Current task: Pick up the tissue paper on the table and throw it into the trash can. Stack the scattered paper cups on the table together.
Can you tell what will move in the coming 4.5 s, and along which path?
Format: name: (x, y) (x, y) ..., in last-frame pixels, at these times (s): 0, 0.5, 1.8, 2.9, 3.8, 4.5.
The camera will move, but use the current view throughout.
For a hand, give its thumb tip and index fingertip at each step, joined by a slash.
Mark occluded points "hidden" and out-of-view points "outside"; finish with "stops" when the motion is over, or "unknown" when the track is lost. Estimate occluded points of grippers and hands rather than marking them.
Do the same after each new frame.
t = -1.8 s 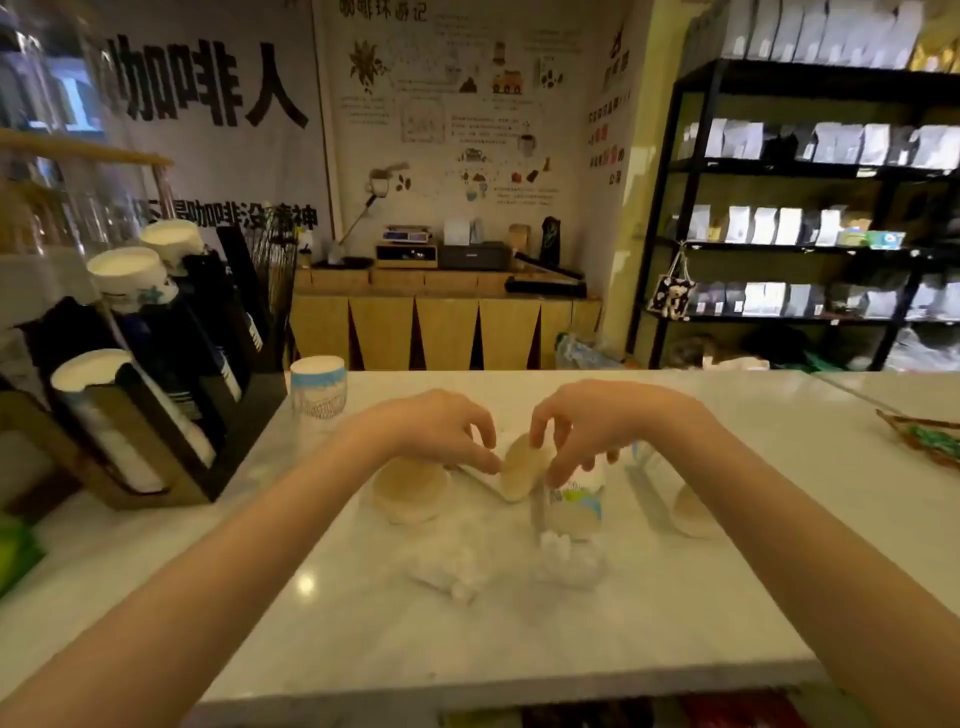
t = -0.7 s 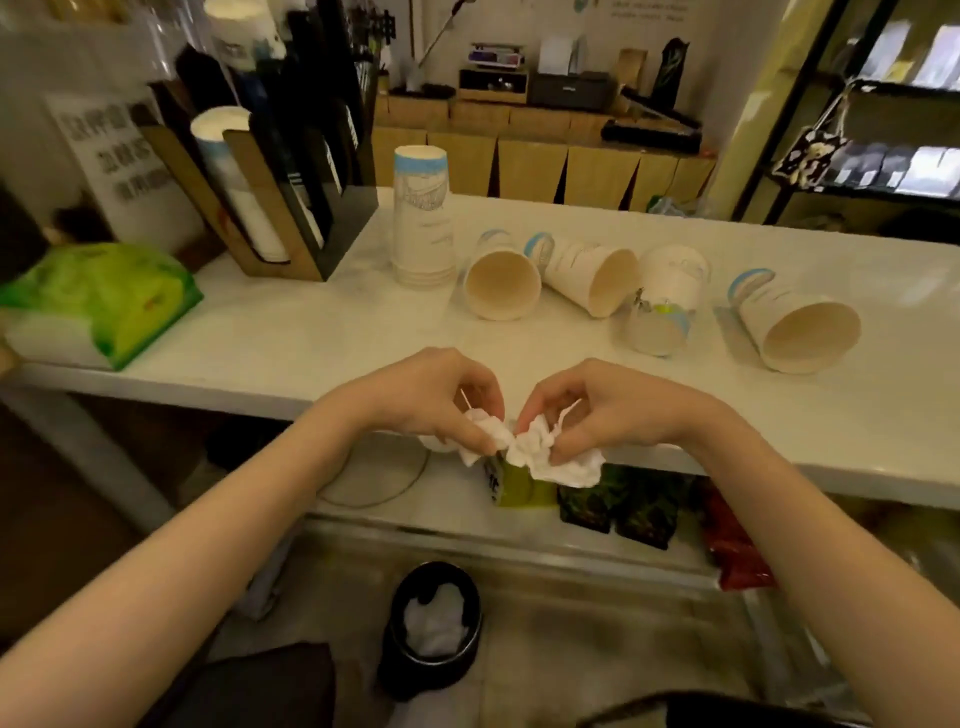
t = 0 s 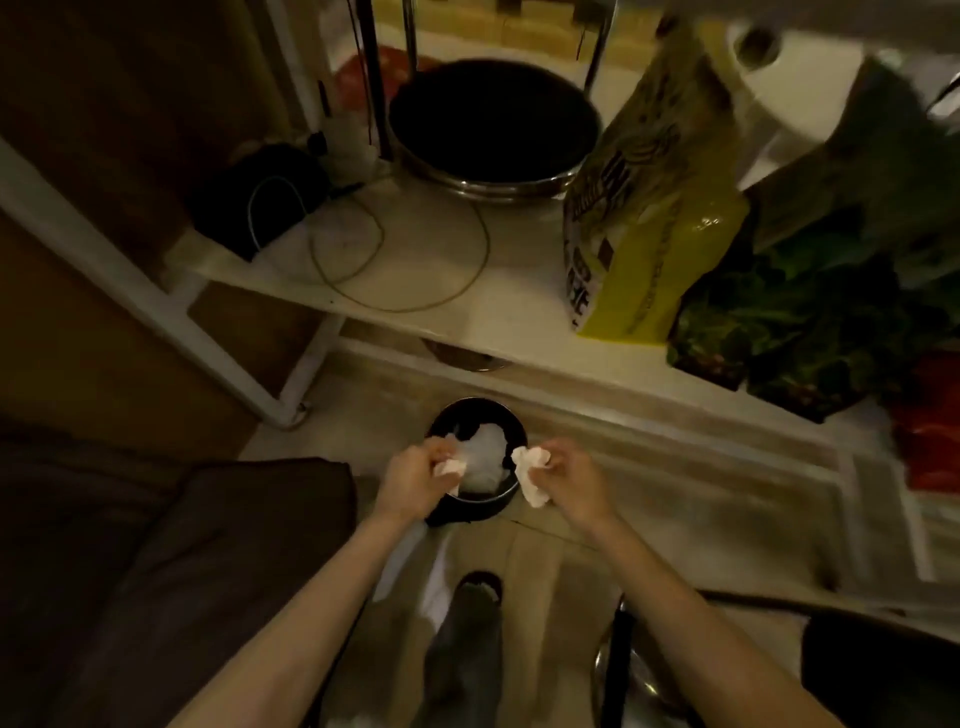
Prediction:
crumpled white tissue: (450, 471) (465, 454) hidden hidden hidden hidden
crumpled white tissue: (531, 474) (487, 471) hidden hidden hidden hidden
right hand: (538, 479)/(538, 460) (505, 470)/(517, 441) unknown

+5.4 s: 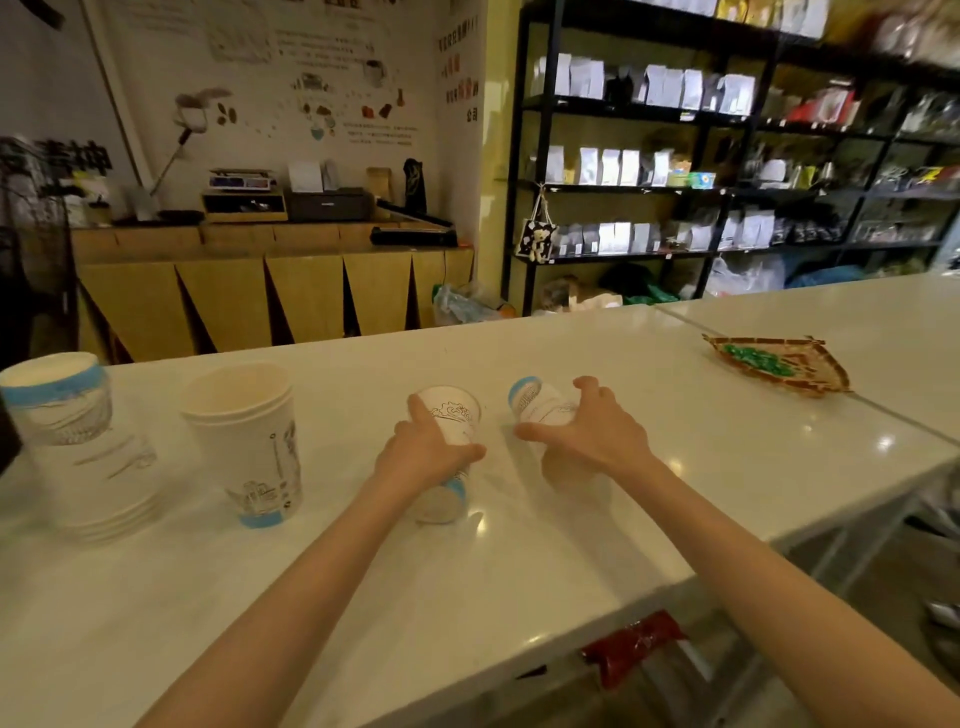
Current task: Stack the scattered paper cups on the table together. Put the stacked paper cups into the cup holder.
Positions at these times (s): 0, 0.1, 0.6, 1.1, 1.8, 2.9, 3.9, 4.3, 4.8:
white paper cup with blue base: (250, 455) (250, 455) (250, 455) (250, 455) (232, 465) (240, 472) (49, 232) (9, 308) (67, 396)
white paper cup with blue and green print: (444, 453) (443, 452) (387, 339) (153, 307) (217, 374) hidden hidden hidden hidden
white paper cup with blue base: (555, 428) (557, 429) (497, 369) (311, 231) (190, 264) (206, 380) hidden hidden hidden
left hand: (485, 449)/(413, 394) (481, 449)/(410, 396) (423, 347)/(362, 274) (230, 346)/(108, 247) (249, 393)/(149, 308) (250, 432)/(211, 347) (94, 347)/(5, 277) (88, 405)/(8, 380) (130, 472)/(61, 456)
right hand: (515, 427)/(575, 382) (519, 439)/(578, 389) (488, 377)/(530, 330) (371, 210)/(407, 193) (169, 219)/(169, 158) (267, 474)/(254, 413) (20, 175)/(95, 125) outside/(9, 201) outside/(46, 301)

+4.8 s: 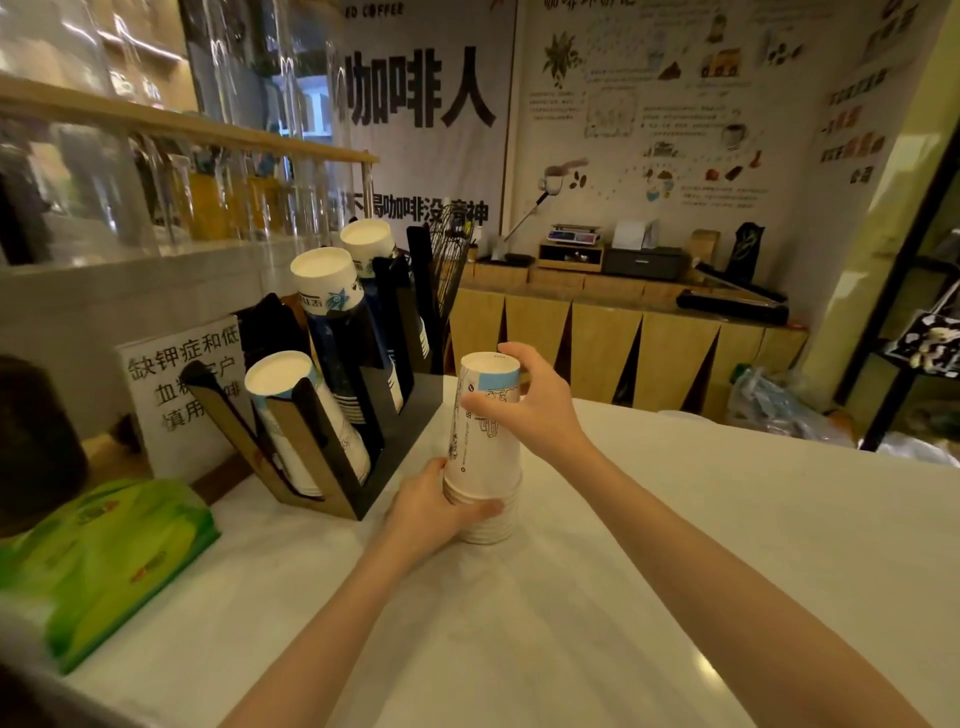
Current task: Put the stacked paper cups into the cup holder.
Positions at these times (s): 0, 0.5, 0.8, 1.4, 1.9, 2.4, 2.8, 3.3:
white paper cup with blue base: (486, 420) (486, 426) (487, 426) (448, 287) (287, 163) (217, 214) (232, 279) (257, 345)
short stack of white and blue paper cups: (485, 527) (481, 529) (486, 529) (450, 415) (318, 326) (263, 358) hidden hidden
left hand: (506, 501)/(460, 460) (511, 521)/(452, 444) (521, 539)/(458, 439) (481, 426)/(423, 336) (333, 283)/(301, 255) (271, 335)/(240, 274) (276, 388)/(242, 305) (270, 388)/(237, 320)
right hand: (463, 394)/(498, 343) (496, 412)/(528, 394) (470, 512)/(499, 444) (439, 398)/(465, 330) (324, 246)/(330, 246) (235, 293)/(263, 254) (251, 352)/(284, 301) (299, 364)/(318, 374)

